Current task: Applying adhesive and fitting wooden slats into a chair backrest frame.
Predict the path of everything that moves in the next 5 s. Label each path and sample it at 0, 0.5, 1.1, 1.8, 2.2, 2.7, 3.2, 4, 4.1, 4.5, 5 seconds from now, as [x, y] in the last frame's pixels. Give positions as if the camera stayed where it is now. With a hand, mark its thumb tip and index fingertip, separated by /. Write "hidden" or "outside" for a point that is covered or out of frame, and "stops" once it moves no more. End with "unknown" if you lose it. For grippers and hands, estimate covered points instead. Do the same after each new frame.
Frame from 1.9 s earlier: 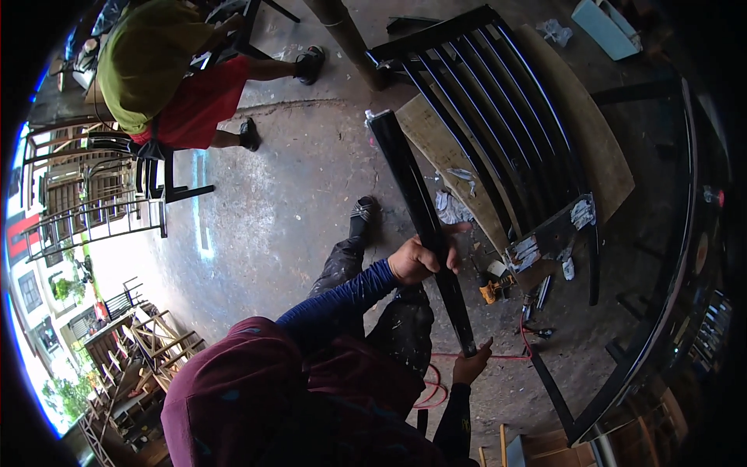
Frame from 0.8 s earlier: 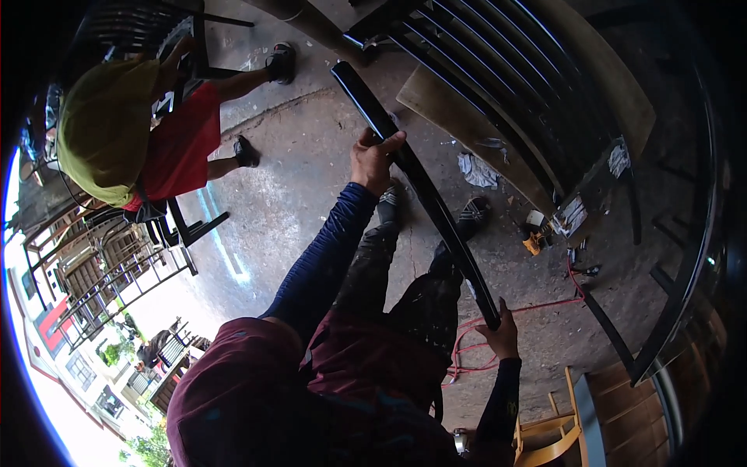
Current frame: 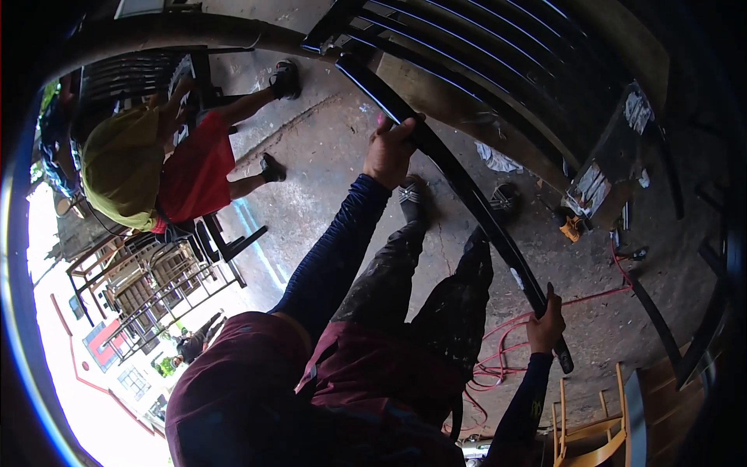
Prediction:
long curved black chair post: [469, 196] [464, 190] [479, 157] [479, 157] [476, 170] [490, 171] [477, 156] [471, 154] [471, 155] [475, 158] [482, 151]
black slatted chair backrest frame: [514, 64] [514, 64] [514, 64] [514, 64] [514, 64] [514, 64] [494, 52] [492, 53] [493, 53] [496, 60] [481, 56]
left hand: [409, 121]/[411, 111] [416, 104]/[407, 101] [430, 83]/[413, 92] [421, 80]/[404, 93] [412, 95]/[394, 85] [391, 114]/[400, 85] [312, 36]/[310, 33] [321, 45]/[315, 40] [322, 45]/[315, 40] [323, 44]/[316, 40] [326, 52]/[320, 44]
right hand: [537, 315]/[551, 284] [545, 307]/[564, 271] [571, 298]/[587, 261] [569, 280]/[581, 245] [563, 281]/[576, 248] [574, 273]/[588, 244] [573, 269]/[582, 239] [571, 278]/[581, 248] [570, 279]/[579, 250] [570, 279]/[580, 252] [583, 269]/[588, 248]

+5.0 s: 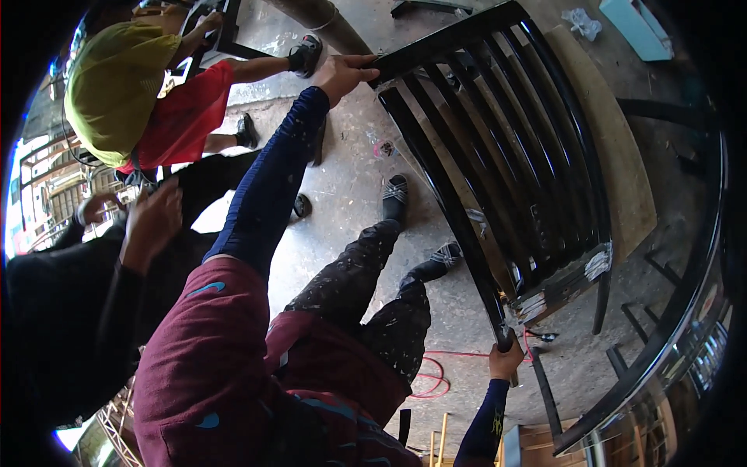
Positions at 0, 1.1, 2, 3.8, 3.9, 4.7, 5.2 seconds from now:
long curved black chair post: [455, 216] [445, 246] [463, 264] [488, 265] [489, 266] [492, 250] [498, 235]
black slatted chair backrest frame: [508, 158] [481, 162] [522, 206] [548, 221] [548, 220] [554, 200] [568, 196]
left hand: [377, 72]/[375, 57] [373, 63]/[356, 52] [488, 310]/[488, 309] [503, 315]/[484, 296] [503, 313]/[484, 295] [493, 287]/[473, 271] [499, 275]/[488, 259]
right hand: [498, 344]/[508, 329] [496, 337]/[507, 324] [491, 332]/[507, 314] [544, 298]/[539, 271] [546, 295]/[537, 270] [544, 276]/[537, 255] [540, 287]/[547, 256]

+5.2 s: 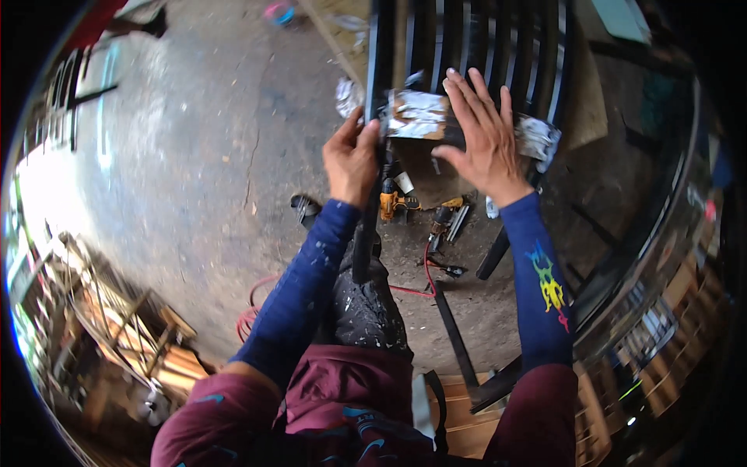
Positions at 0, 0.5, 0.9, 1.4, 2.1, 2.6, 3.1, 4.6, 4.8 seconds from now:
long curved black chair post: [379, 82] [355, 50] [346, 49] [357, 73] [371, 72] [359, 90] stops
black slatted chair backrest frame: [484, 47] [474, 46] [462, 44] [471, 44] [494, 27] [478, 29] stops
left hand: [374, 124]/[362, 109] [370, 107]/[325, 92] [354, 78]/[335, 78] [308, 102]/[314, 100] [385, 142]/[331, 108] [259, 213]/[239, 192] [244, 302]/[255, 308] [206, 415]/[208, 398] [207, 393]/[208, 370]
right hand: [440, 147]/[449, 82] [562, 167]/[561, 151] [545, 156]/[547, 145] [467, 154]/[478, 96] [481, 136]/[468, 74] [431, 244]/[474, 219] [360, 326]/[339, 319] [336, 424]/[343, 416] [344, 418]/[355, 409]

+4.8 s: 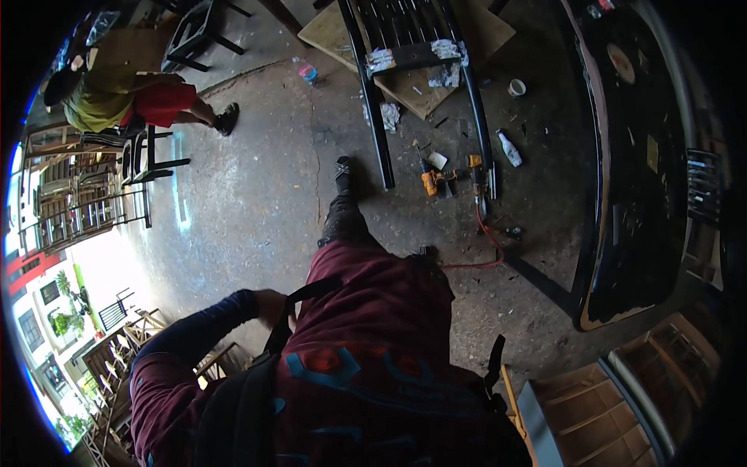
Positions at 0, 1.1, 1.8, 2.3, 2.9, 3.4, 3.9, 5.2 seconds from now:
long curved black chair post: [363, 68] [373, 72] [352, 53] [362, 48] [362, 63] [351, 60] [377, 64] [384, 54]
black slatted chair backrest frame: [409, 23] [413, 37] [392, 32] [404, 24] [399, 21] [402, 23] [410, 15] [416, 1]
left hand: [279, 332]/[284, 316] [386, 131]/[380, 126] [370, 117]/[371, 118] [367, 76]/[373, 62] [397, 66]/[402, 49] [406, 73]/[412, 58] [449, 76]/[442, 65] [216, 127]/[217, 133]
right hand: [436, 380]/[448, 372] [392, 69]/[390, 56] [433, 114]/[443, 80] [463, 153]/[489, 143] [474, 135]/[501, 130] [421, 241]/[440, 233] [384, 268]/[393, 266] [304, 127]/[317, 134]

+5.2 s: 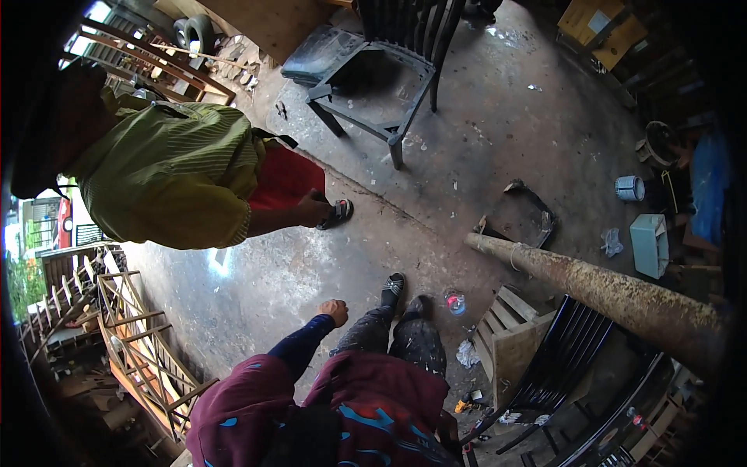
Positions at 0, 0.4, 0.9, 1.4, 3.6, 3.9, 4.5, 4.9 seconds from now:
left hand: [345, 310]/[341, 311] [320, 315]/[310, 320] [329, 362]/[322, 355] [328, 350]/[321, 346] [320, 324]/[320, 321] [375, 374]/[377, 367] [371, 362]/[366, 360] [413, 321]/[407, 316]
right hand: [436, 414]/[437, 410] [453, 336]/[453, 331] [458, 233]/[459, 253] [457, 229]/[456, 252] [378, 424]/[376, 426] [376, 438]/[374, 441] [380, 451]/[383, 452] [393, 461]/[393, 463]

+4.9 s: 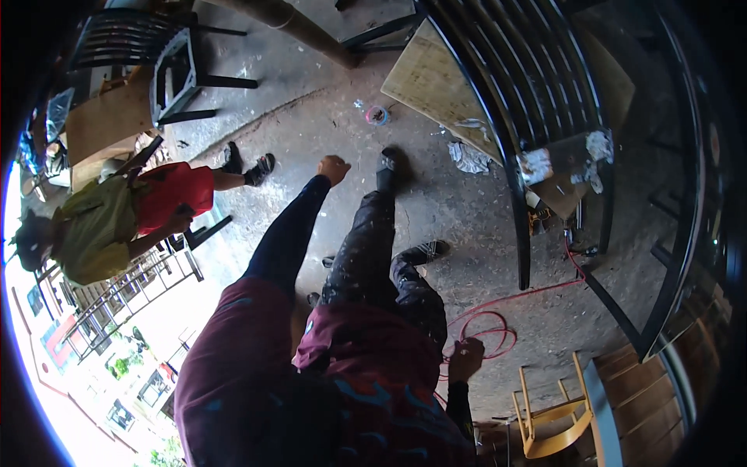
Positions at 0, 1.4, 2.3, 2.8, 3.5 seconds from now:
clear plastic bottle with pink label: [375, 114] [521, 224] [498, 142] [510, 136] [439, 149]
crumpled white rag: [469, 158] [478, 158] [486, 194] stops
bunch of rusty screws: hidden [518, 225] [494, 163] [466, 163] [470, 165]
left hand: [351, 168]/[345, 170] [468, 157]/[474, 143] [451, 184]/[461, 177] [440, 177]/[445, 167] [437, 171]/[442, 167]
right hand: [461, 344]/[463, 347] [534, 232]/[523, 222] [502, 173]/[514, 160] [503, 169]/[506, 154] [447, 197]/[457, 183]

